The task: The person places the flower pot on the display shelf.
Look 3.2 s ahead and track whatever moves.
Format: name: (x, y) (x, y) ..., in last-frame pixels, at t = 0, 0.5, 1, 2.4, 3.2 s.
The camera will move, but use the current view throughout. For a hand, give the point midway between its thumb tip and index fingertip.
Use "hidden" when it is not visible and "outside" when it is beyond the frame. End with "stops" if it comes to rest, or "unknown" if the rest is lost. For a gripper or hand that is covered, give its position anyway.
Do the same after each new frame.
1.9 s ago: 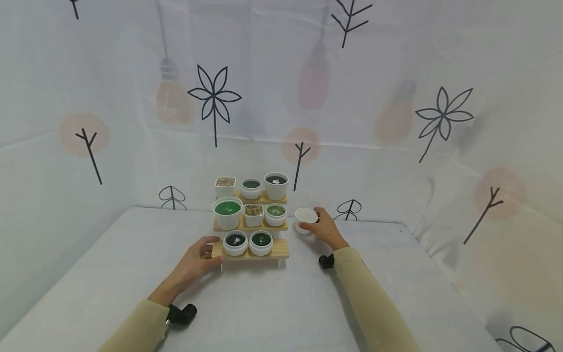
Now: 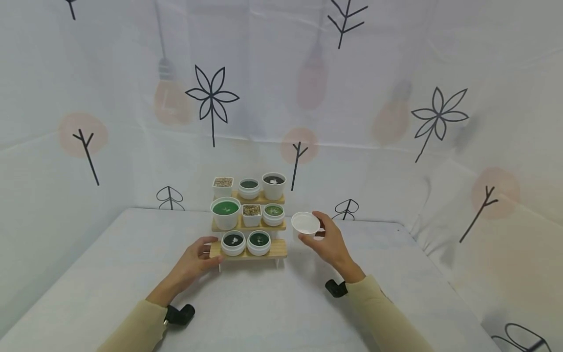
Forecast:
empty white round flower pot: (305, 226) (296, 231) (288, 237) (281, 241) (281, 241)
right hand: (314, 225) (304, 229) (296, 235) (289, 238) (296, 236)

